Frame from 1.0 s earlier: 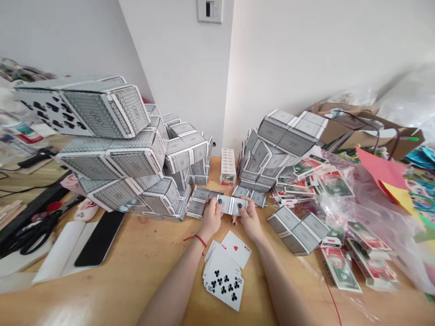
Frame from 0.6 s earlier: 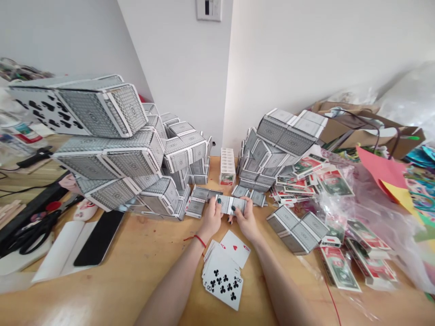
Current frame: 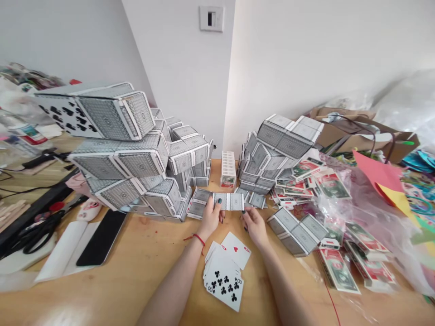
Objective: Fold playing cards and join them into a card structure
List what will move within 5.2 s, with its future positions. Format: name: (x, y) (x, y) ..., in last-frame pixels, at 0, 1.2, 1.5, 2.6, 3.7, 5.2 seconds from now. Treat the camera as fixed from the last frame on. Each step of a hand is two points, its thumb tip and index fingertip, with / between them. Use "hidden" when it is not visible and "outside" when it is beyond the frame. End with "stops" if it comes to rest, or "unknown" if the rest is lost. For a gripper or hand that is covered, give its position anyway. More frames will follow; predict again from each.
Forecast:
joined folded card assembly: (228, 202) (225, 208) (218, 207) (223, 204) stops
ace of hearts card: (236, 249) (244, 247) (250, 235) (237, 224) (232, 222) (230, 218)
left hand: (221, 202)/(220, 204) (221, 204)/(219, 207) (215, 200)/(218, 200) (220, 204)/(219, 194) (220, 205)/(220, 198) (219, 204)/(219, 210)
right hand: (245, 211)/(243, 211) (240, 250)/(245, 234) (243, 231)/(250, 234) (241, 218)/(241, 213) (235, 213)/(237, 213) (249, 205)/(256, 196)

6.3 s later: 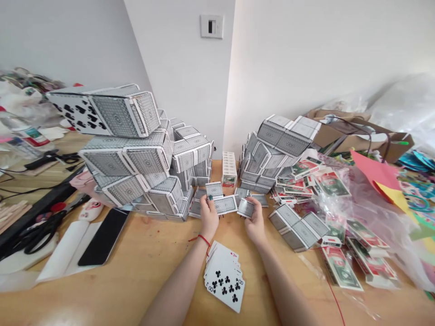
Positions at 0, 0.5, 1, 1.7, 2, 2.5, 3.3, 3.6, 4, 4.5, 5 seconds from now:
joined folded card assembly: (217, 197) (218, 196) (219, 197) (221, 200) (226, 204) (236, 219) (230, 213) (229, 213) (230, 211) (228, 207) (224, 205)
folded gray card piece: (246, 208) (245, 209) (245, 209) (241, 210) (237, 212) hidden hidden hidden hidden hidden hidden
eight of clubs card: (226, 289) (226, 289) (226, 289) (226, 289) (226, 289) (226, 289) (226, 289) (226, 289) (226, 289) (226, 285) (240, 244)
left hand: (210, 199)/(210, 196) (210, 199)/(210, 196) (211, 199)/(211, 196) (215, 202)/(217, 199) (219, 203)/(220, 200) (231, 209)/(230, 204) (223, 203)/(225, 199) (223, 204)/(225, 200) (222, 204)/(223, 198) (220, 205)/(219, 197) (216, 203)/(211, 196)

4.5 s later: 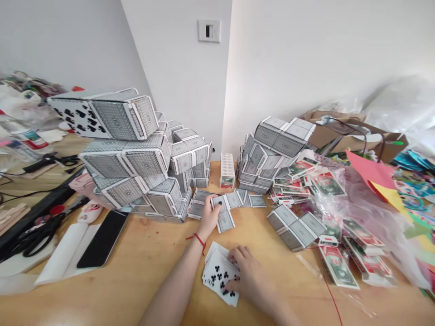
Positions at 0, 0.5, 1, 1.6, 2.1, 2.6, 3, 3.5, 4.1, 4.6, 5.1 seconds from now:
eight of clubs card: (225, 285) (238, 244) (253, 205) (255, 207) (253, 206) (251, 208) (250, 211) (249, 214) (249, 216) stops
left hand: (219, 205)/(217, 198) (215, 204)/(210, 197) (221, 204)/(216, 197) (222, 206)/(219, 201) (221, 206)/(220, 202) (223, 207)/(220, 201) (223, 206)/(220, 200) (223, 208)/(220, 202) (227, 213)/(222, 201) (230, 218)/(225, 204) (230, 215)/(224, 204)
right hand: (232, 287)/(230, 265) (243, 244)/(246, 246) (256, 207)/(256, 205) (259, 208)/(255, 203) (254, 212)/(262, 198) (253, 212)/(258, 200) (253, 212)/(251, 206) (254, 217)/(251, 208) (253, 216)/(248, 208) (247, 216)/(247, 215) (243, 215)/(244, 211)

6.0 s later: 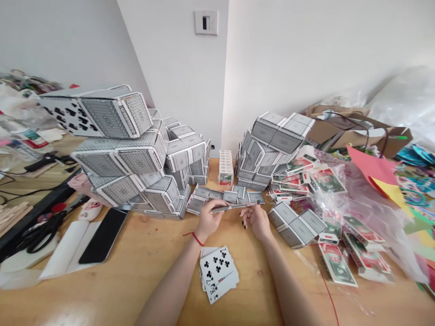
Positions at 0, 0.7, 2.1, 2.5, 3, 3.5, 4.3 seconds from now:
joined folded card assembly: (229, 207) (228, 206) (222, 207) (222, 207) (221, 208) (222, 208) (221, 198)
seven of clubs card: (218, 264) (218, 264) (218, 264) (218, 264) (218, 264) (218, 264) (219, 244)
left hand: (224, 210)/(227, 208) (228, 209)/(227, 202) (227, 211)/(224, 202) (226, 211)/(224, 204) (225, 213)/(224, 203) (221, 209)/(222, 205) (221, 204)/(218, 198)
right hand: (256, 203)/(245, 208) (244, 208)/(241, 210) (238, 208)/(231, 204) (236, 208)/(230, 215) (237, 210)/(240, 227) (244, 209)/(241, 226) (221, 247)/(227, 248)

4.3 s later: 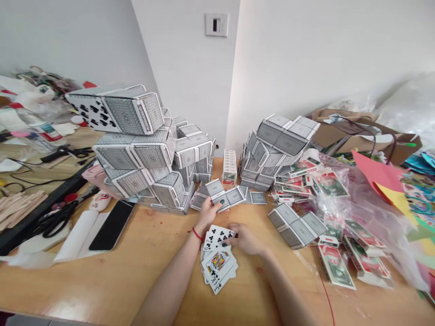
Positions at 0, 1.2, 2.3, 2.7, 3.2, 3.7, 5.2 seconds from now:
joined folded card assembly: (224, 196) (219, 194) (221, 195) (223, 196) (228, 200) (223, 202) (223, 206)
seven of clubs card: (220, 239) (234, 214) (230, 220) (230, 221) (232, 223) (230, 223) (228, 225)
left hand: (223, 202)/(221, 196) (217, 199)/(218, 196) (213, 196)/(219, 194) (213, 196)/(220, 196) (219, 200)/(223, 198) (214, 195)/(217, 186) (204, 191)/(209, 196)
right hand: (223, 243)/(228, 243) (237, 219)/(237, 220) (232, 220)/(232, 227) (232, 218)/(231, 222) (234, 217)/(233, 221) (231, 226)/(230, 226) (228, 223)/(228, 226)

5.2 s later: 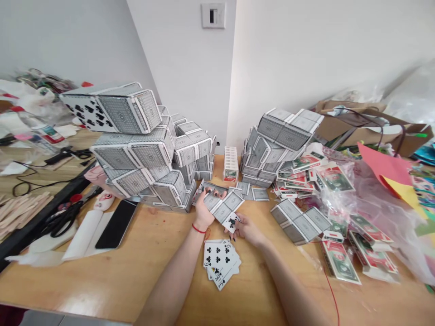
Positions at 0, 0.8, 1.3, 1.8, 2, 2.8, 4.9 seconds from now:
joined folded card assembly: (224, 204) (227, 206) (228, 208) (227, 208) (226, 207) (228, 208) (236, 198)
left hand: (205, 189)/(211, 193) (212, 192)/(214, 198) (213, 194)/(215, 199) (210, 192)/(212, 197) (209, 192)/(212, 197) (212, 195)/(213, 198) (223, 198)/(237, 196)
right hand: (230, 220)/(230, 223) (231, 221)/(230, 219) (231, 219)/(231, 220) (229, 220)/(230, 225) (232, 224)/(229, 226) (229, 218)/(225, 224) (244, 207)/(241, 214)

